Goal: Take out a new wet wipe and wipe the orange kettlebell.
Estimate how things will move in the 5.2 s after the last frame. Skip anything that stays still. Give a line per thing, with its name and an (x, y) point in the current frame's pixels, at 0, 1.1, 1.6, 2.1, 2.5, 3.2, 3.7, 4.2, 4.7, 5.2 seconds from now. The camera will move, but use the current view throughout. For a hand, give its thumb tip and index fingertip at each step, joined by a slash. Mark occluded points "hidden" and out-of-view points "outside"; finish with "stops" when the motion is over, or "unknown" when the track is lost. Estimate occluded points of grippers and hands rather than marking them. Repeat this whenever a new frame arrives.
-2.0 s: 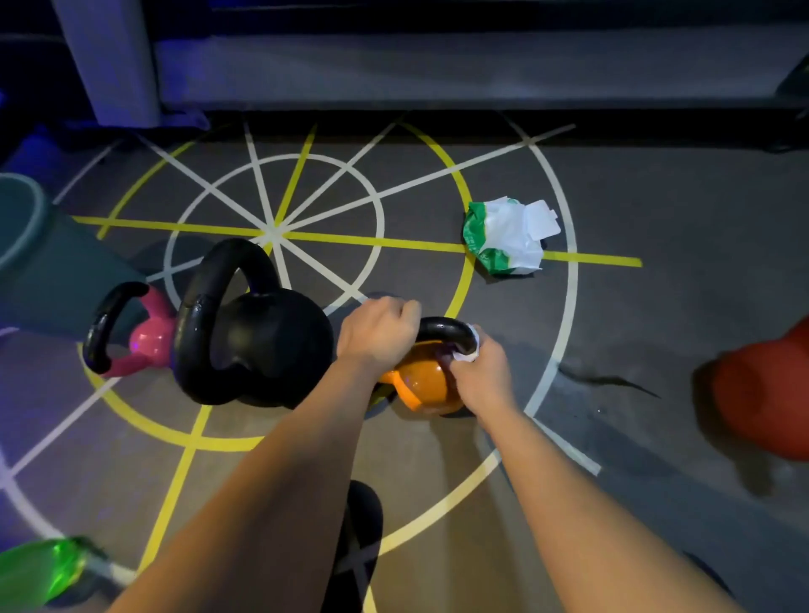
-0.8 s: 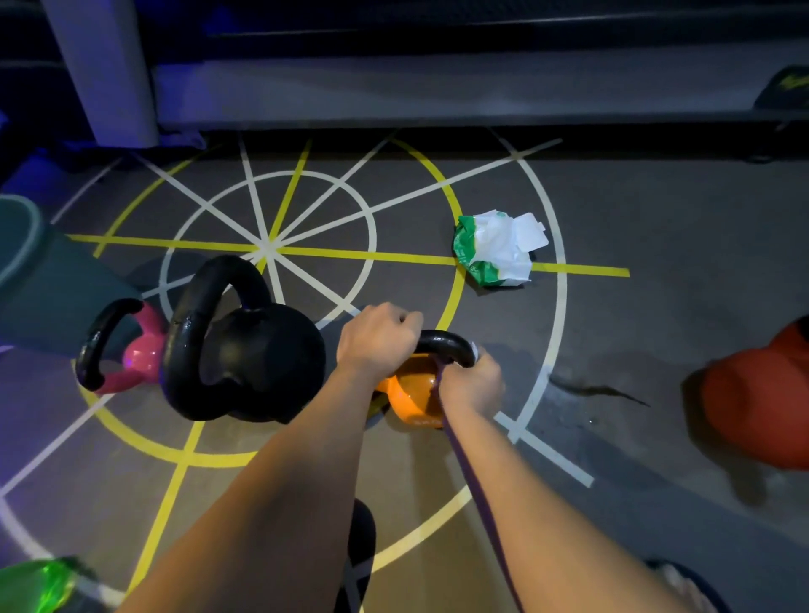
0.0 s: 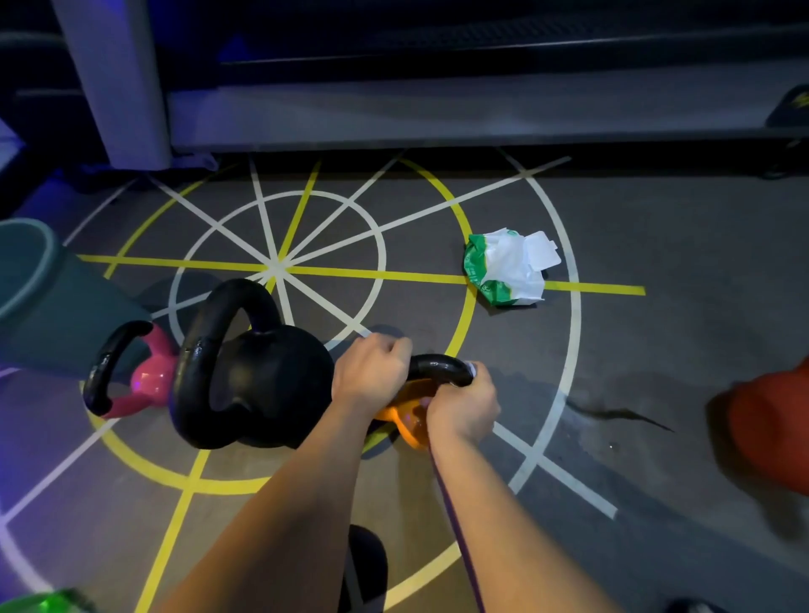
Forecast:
orange kettlebell with black handle: (417, 398) (435, 413) (455, 424) (465, 428) (464, 427) (467, 429) (451, 439) (423, 424) (436, 427) (439, 425)
white wet wipe: (470, 370) (464, 409) (493, 424) (503, 419) (506, 415) (505, 390) (533, 410) (482, 403) (471, 396) (474, 393)
left hand: (398, 344)/(394, 372) (417, 346)/(415, 368) (453, 356)/(446, 321) (468, 359)/(459, 321) (463, 355)/(457, 317) (457, 352)/(457, 313) (469, 350)/(464, 316) (391, 376)/(411, 377) (389, 377)/(412, 383) (387, 376)/(410, 385)
right hand: (467, 387)/(451, 371) (445, 431)/(457, 402) (474, 439)/(502, 383) (484, 436)/(515, 376) (489, 434)/(505, 373) (512, 426)/(523, 365) (481, 413)/(487, 351) (461, 429)/(451, 357) (490, 436)/(482, 364) (489, 439)/(488, 363)

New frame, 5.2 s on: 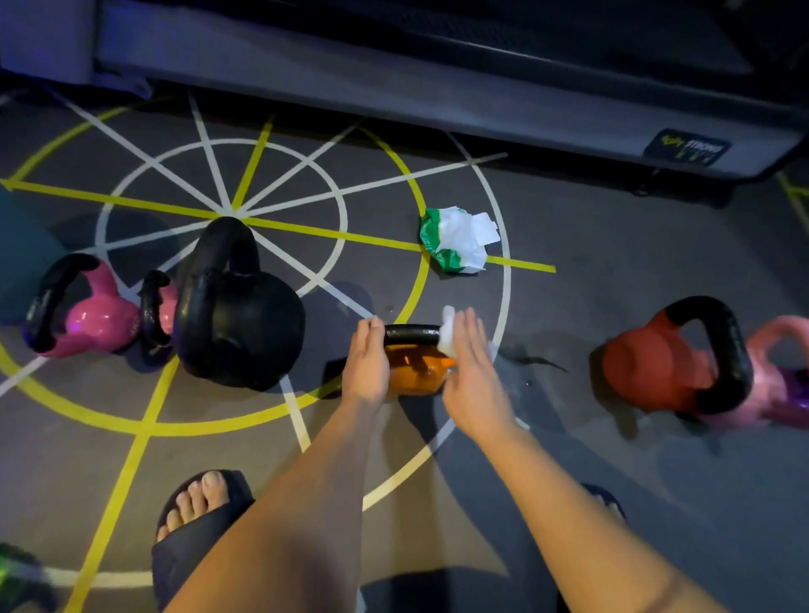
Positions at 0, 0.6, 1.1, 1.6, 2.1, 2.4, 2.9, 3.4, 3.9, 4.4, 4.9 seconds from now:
orange kettlebell with black handle: (415, 359) (412, 360) (413, 362) (435, 346) (433, 329) (435, 345) (455, 342) (442, 336) (444, 336) (446, 334) (442, 328)
white wet wipe: (449, 331) (435, 329) (421, 334) (446, 308) (409, 299) (423, 319) (434, 315) (452, 306) (440, 319) (435, 307) (436, 294)
left hand: (373, 318)/(389, 328) (371, 321)/(395, 325) (404, 320)/(394, 330) (442, 288)/(428, 298) (403, 289)/(391, 306) (413, 314)/(400, 308) (442, 353)/(454, 311) (469, 346)/(467, 301) (457, 373)/(457, 322) (437, 318)/(423, 298) (418, 319)/(425, 281)
right hand: (458, 367)/(462, 307) (453, 355)/(451, 296) (437, 359)/(423, 292) (460, 339)/(467, 322) (437, 311)/(412, 278) (453, 348)/(442, 311) (466, 340)/(477, 288) (477, 345)/(479, 293) (471, 339)/(478, 292) (468, 323)/(468, 295) (461, 327)/(470, 308)

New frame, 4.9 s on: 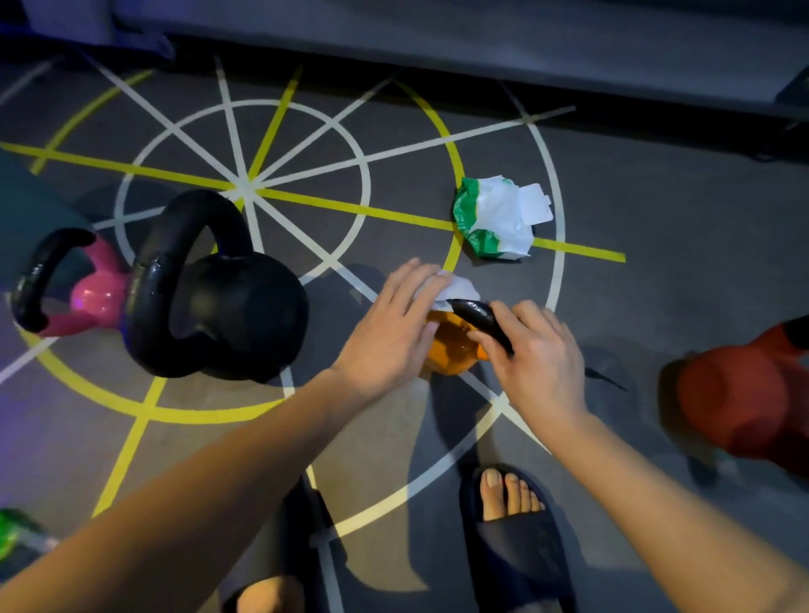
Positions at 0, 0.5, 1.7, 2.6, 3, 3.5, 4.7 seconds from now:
white wet wipe: (453, 291) (426, 275) (395, 314) (401, 317) (410, 303) (404, 310) (401, 316)
left hand: (428, 320)/(439, 273) (446, 324)/(418, 268) (451, 353)/(412, 298) (407, 356)/(418, 332) (429, 321)/(423, 309) (417, 322)/(414, 313) (425, 315)/(413, 304)
right hand: (480, 334)/(496, 311) (504, 313)/(506, 283) (506, 311)/(515, 271) (482, 335)/(483, 271) (484, 333)/(482, 267) (484, 337)/(484, 274) (479, 331)/(480, 269)

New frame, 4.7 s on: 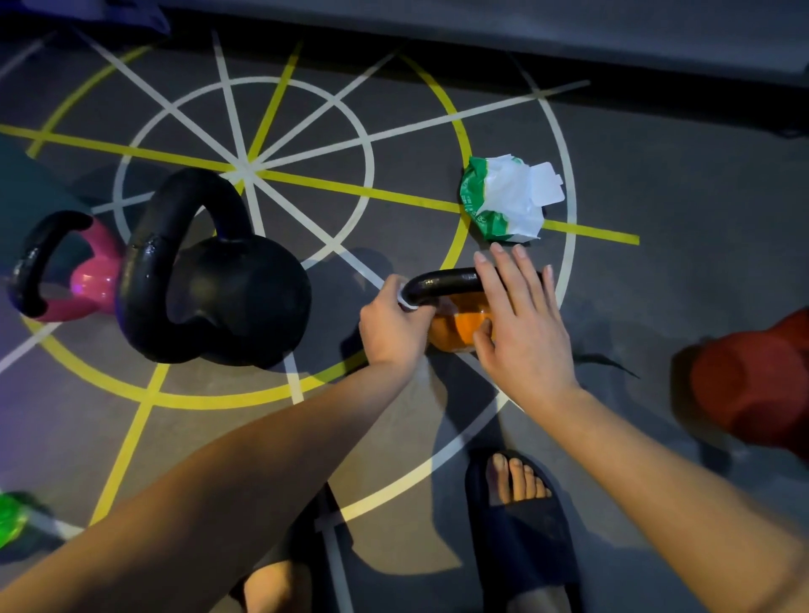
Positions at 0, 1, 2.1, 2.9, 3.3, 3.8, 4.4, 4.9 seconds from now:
orange kettlebell with black handle: (456, 310) (457, 311) (456, 311) (454, 311) (469, 308) (458, 289) (475, 298) (469, 288)
white wet wipe: (406, 301) (421, 310) (418, 321) (398, 328) (416, 295) (433, 226) (444, 275) (507, 302)
left hand: (430, 300)/(418, 289) (437, 320)/(434, 300) (434, 325)/(427, 305) (393, 328)/(400, 347) (415, 310)/(419, 292) (416, 255)/(430, 228) (439, 293)/(439, 275) (507, 310)/(508, 293)
right hand: (487, 316)/(488, 251) (494, 321)/(489, 257) (497, 316)/(488, 255) (497, 312)/(487, 252) (508, 298)/(523, 244) (496, 275)/(505, 253) (517, 290)/(525, 249) (550, 282)/(531, 270)

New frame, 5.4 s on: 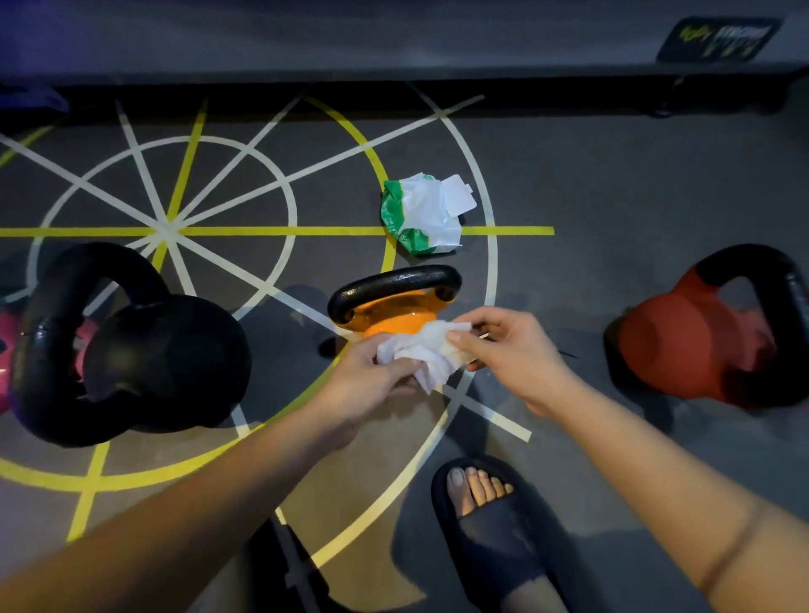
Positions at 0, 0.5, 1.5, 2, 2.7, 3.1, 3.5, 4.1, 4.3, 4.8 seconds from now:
white wet wipe: (426, 350) (447, 317) (444, 310) (451, 306) (451, 306) (450, 303) (440, 302) (450, 306) stops
left hand: (420, 363)/(422, 351) (440, 314)/(433, 311) (459, 329)/(447, 283) (471, 318)/(459, 267) (430, 300)/(449, 269) (479, 328)/(456, 298) (439, 320)/(439, 302) (453, 330)/(453, 292) (432, 337)/(435, 298) (445, 342)/(447, 299)
right hand: (454, 335)/(448, 330) (483, 319)/(476, 300) (491, 315)/(476, 296) (509, 329)/(489, 309) (500, 316)/(485, 305) (500, 317)/(483, 307) (502, 331)/(483, 319) stops

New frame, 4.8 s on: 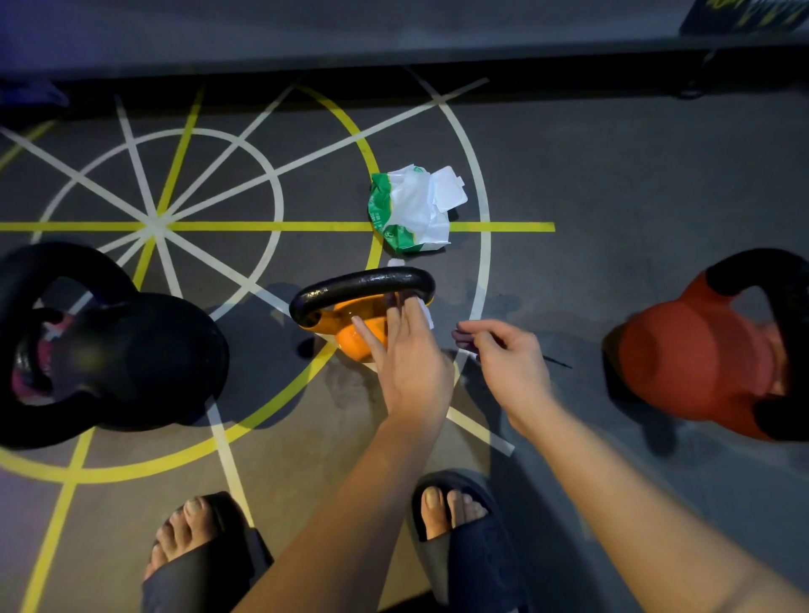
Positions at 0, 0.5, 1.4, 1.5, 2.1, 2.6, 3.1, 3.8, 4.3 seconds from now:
orange kettlebell with black handle: (363, 312) (363, 312) (363, 312) (363, 312) (363, 312) (363, 312) (363, 312) (374, 308) (382, 308)
white wet wipe: (423, 312) (418, 301) (404, 303) (399, 302) (384, 304) (401, 298) (357, 303) (341, 305) (362, 295)
left hand: (417, 350)/(421, 303) (426, 313)/(418, 275) (415, 329)/(398, 278) (412, 328)/(393, 277) (389, 319)/(376, 275) (419, 319)/(396, 272) (379, 326)/(353, 282) (352, 313)/(321, 297) (362, 307)/(361, 281)
right hand: (480, 336)/(459, 325) (486, 336)/(464, 325) (479, 338)/(459, 329) (479, 337)/(459, 329) (463, 318)/(452, 272) (491, 296)/(477, 270) (456, 291)/(439, 261) (420, 292)/(404, 254) (414, 309)/(415, 270)

